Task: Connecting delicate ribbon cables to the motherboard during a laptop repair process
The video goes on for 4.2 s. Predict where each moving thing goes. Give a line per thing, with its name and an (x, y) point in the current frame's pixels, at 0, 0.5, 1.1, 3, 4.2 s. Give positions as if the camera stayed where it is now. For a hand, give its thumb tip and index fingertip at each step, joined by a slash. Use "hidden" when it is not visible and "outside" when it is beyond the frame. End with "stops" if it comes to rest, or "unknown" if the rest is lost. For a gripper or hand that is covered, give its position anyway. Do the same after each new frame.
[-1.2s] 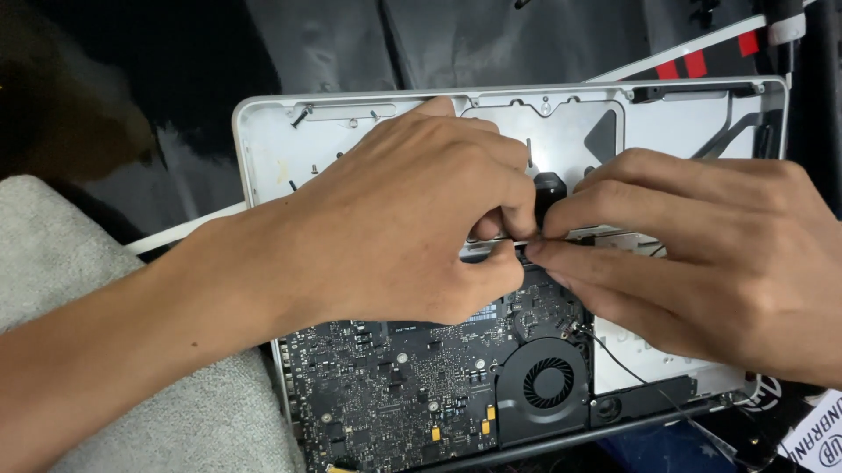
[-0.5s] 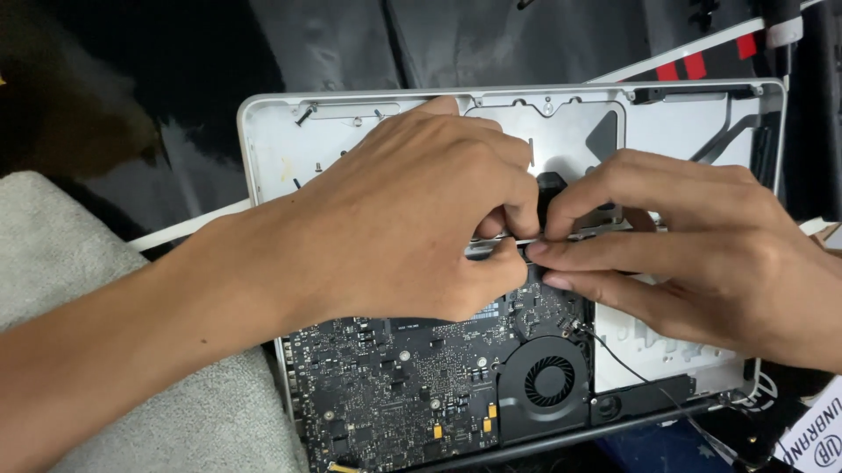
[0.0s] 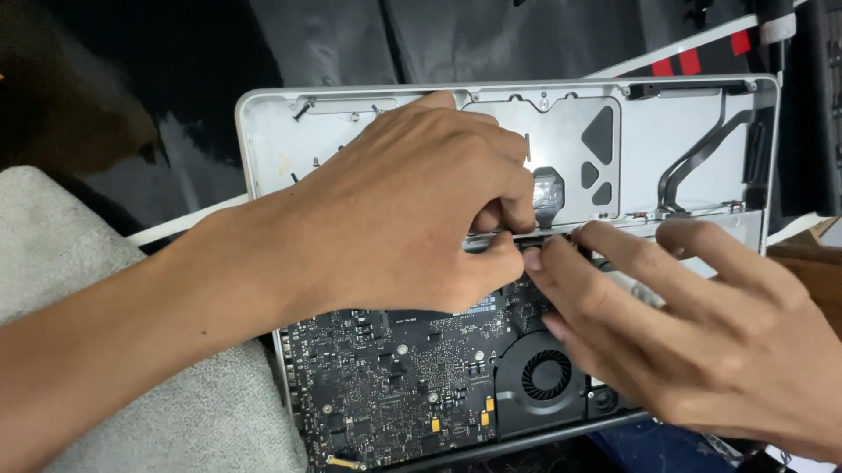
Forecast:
left hand: (508, 243)/(482, 266) (506, 242)/(482, 267) (509, 249)/(486, 262) (511, 237)/(472, 259) (496, 226)/(456, 267)
right hand: (544, 313)/(544, 263) (549, 264)/(532, 236) (518, 256)/(533, 244) (531, 271)/(537, 247) (523, 262)/(522, 245)

